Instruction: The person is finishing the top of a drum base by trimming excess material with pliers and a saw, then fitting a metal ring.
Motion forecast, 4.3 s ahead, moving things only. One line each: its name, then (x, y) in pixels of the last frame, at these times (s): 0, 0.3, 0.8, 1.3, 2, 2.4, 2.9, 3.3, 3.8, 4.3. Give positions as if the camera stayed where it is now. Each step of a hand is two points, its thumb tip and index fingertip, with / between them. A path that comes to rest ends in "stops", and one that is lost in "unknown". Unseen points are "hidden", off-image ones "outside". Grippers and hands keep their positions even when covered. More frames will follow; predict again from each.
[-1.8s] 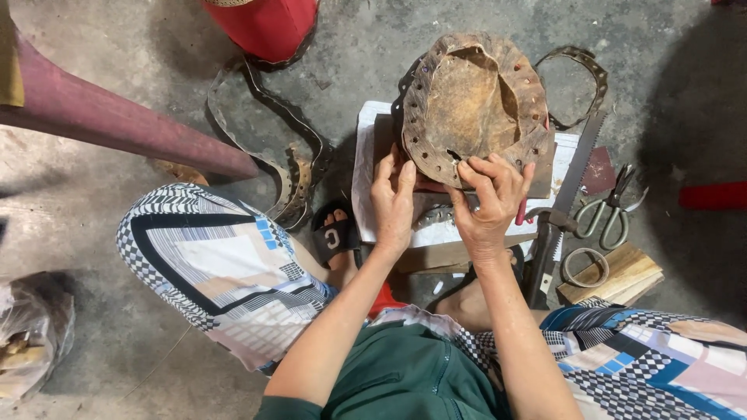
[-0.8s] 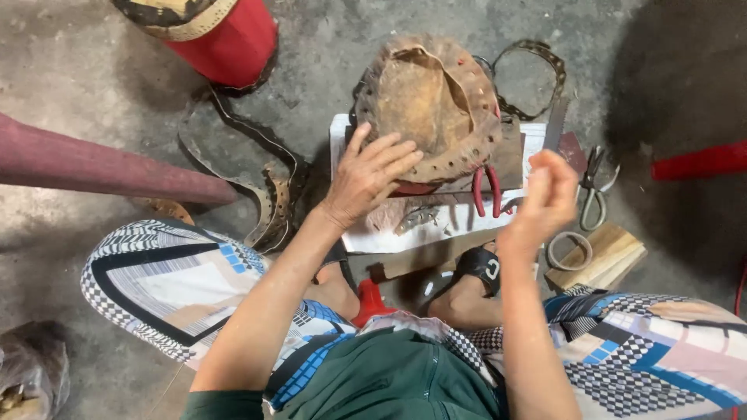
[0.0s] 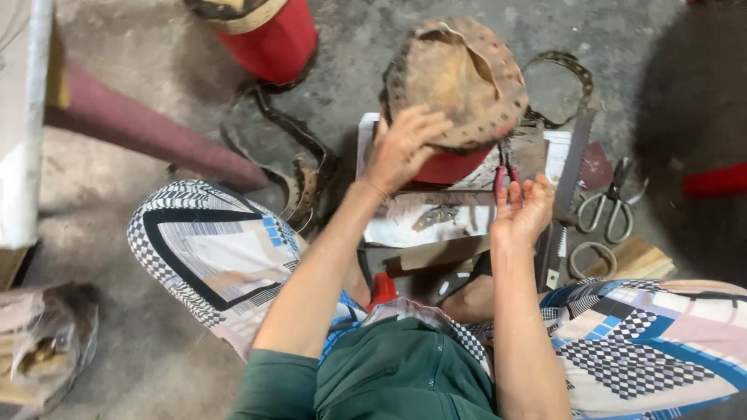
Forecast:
left hand: (437, 150)/(451, 126) (440, 162)/(450, 142) (441, 153)/(448, 132) (448, 115)/(453, 92) (436, 154)/(450, 129) (433, 169)/(454, 133) (434, 167)/(453, 134) (432, 167)/(455, 134) (431, 164)/(384, 95) (433, 166)/(389, 99)
right hand: (539, 184)/(540, 177) (535, 185)/(542, 176) (552, 189)/(561, 179) (530, 182)/(534, 172) (545, 103)/(548, 86) (466, 56)/(455, 21) (468, 52)/(456, 28) (556, 80)/(565, 51) (523, 110)/(545, 82) (522, 111)/(538, 102)

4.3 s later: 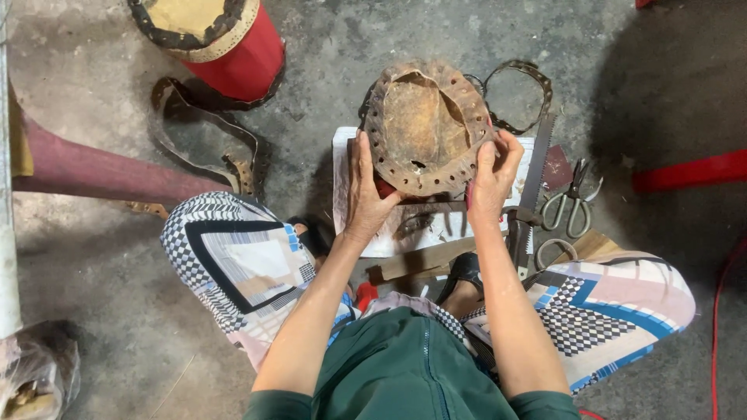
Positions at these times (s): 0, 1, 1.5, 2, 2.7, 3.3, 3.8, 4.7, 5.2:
left hand: (410, 191)/(364, 134) (413, 191)/(366, 136) (413, 191)/(367, 136) (414, 192)/(367, 136) (409, 188)/(364, 138) (408, 191)/(363, 140) (399, 190)/(357, 150) (372, 155)/(368, 142) (375, 163)/(376, 150)
right hand: (488, 143)/(501, 132) (492, 150)/(504, 134) (487, 148)/(495, 131) (486, 147)/(491, 136) (474, 155)/(486, 133) (485, 152)/(499, 132) (505, 155)/(501, 147) (467, 149)/(495, 127) (466, 147)/(494, 127)

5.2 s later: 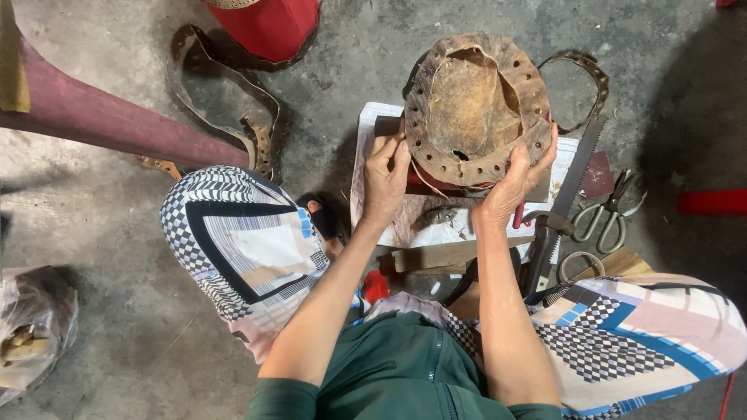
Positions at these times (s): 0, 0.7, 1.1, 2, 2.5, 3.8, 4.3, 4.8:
left hand: (407, 148)/(410, 134) (426, 177)/(407, 139) (441, 184)/(408, 147) (458, 178)/(448, 148) (453, 174)/(467, 156) (459, 177)/(467, 161) (449, 176)/(476, 161) (451, 176)/(472, 157)
right hand: (518, 144)/(556, 123) (522, 144)/(558, 121) (522, 145)/(558, 123) (516, 141)/(553, 119) (532, 159)/(547, 139) (557, 202)/(552, 194) (599, 172)/(627, 147) (523, 137)/(565, 107)

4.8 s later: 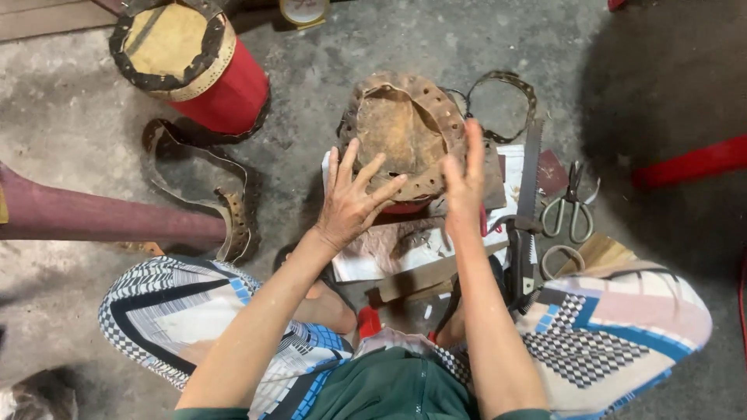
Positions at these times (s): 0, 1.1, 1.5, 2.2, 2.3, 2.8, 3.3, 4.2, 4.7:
left hand: (396, 199)/(407, 178) (392, 203)/(405, 183) (396, 204)/(405, 182) (395, 201)/(362, 155) (396, 205)/(339, 154) (396, 210)/(336, 163) (353, 183)/(338, 162) (359, 180)/(341, 165) (364, 182)/(341, 166)
right hand: (445, 152)/(474, 120) (457, 131)/(486, 96) (432, 153)/(441, 111) (478, 163)/(491, 137) (478, 160)/(488, 134) (487, 165)/(491, 142) (464, 160)/(477, 132) (467, 159)/(476, 129) (485, 164)/(486, 141)

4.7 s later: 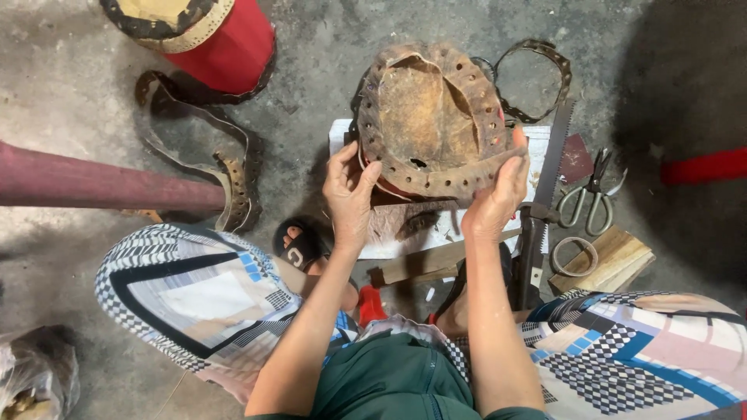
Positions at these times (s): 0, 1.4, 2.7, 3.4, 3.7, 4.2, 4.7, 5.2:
dark perforated leather strip: hidden hidden hidden hidden hidden (510, 140) (506, 154) (484, 173)
left hand: (381, 163)/(356, 143) (461, 186)/(483, 156) (459, 186)/(480, 151) (473, 179)/(493, 150) (482, 173)/(493, 152) (479, 175)/(484, 149) (474, 184)/(486, 155) (470, 186)/(483, 155)
right hand: (521, 155)/(523, 128) (512, 120)/(508, 93) (518, 117)/(499, 95) (508, 122)/(501, 103) (511, 119)/(501, 102) (539, 135)/(527, 109) (530, 165)/(512, 152) (490, 169)/(490, 157)

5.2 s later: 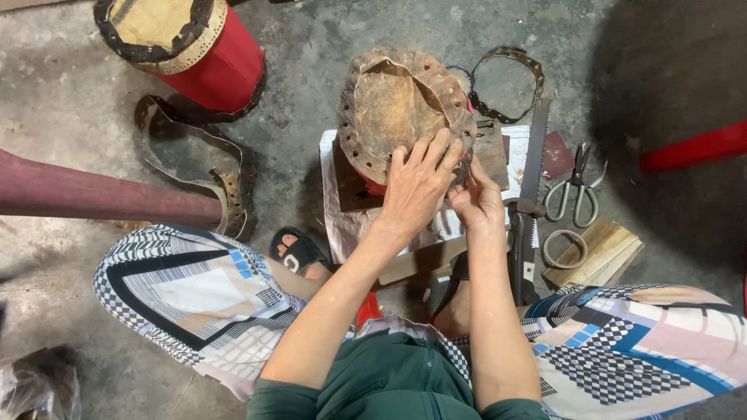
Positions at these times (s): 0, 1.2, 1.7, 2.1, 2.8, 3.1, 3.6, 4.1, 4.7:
dark perforated leather strip: (466, 167) (494, 111) (480, 95) hidden hidden hidden (358, 65) (356, 9) (340, 30)
left hand: (450, 175)/(457, 143) (417, 188)/(417, 153) (416, 185)/(418, 156) (416, 185)/(418, 155) (323, 103)/(311, 90) (367, 112)/(366, 114) (341, 80)/(345, 86) (342, 23)/(337, 7) (329, 37)/(319, 30)
right hand: (471, 162)/(470, 151) (485, 140)/(497, 119) (478, 125)/(489, 103) (510, 116)/(480, 102) (446, 120)/(476, 104) (448, 122)/(477, 108) (448, 124)/(476, 110) (446, 119)/(475, 106) (449, 121)/(474, 104)

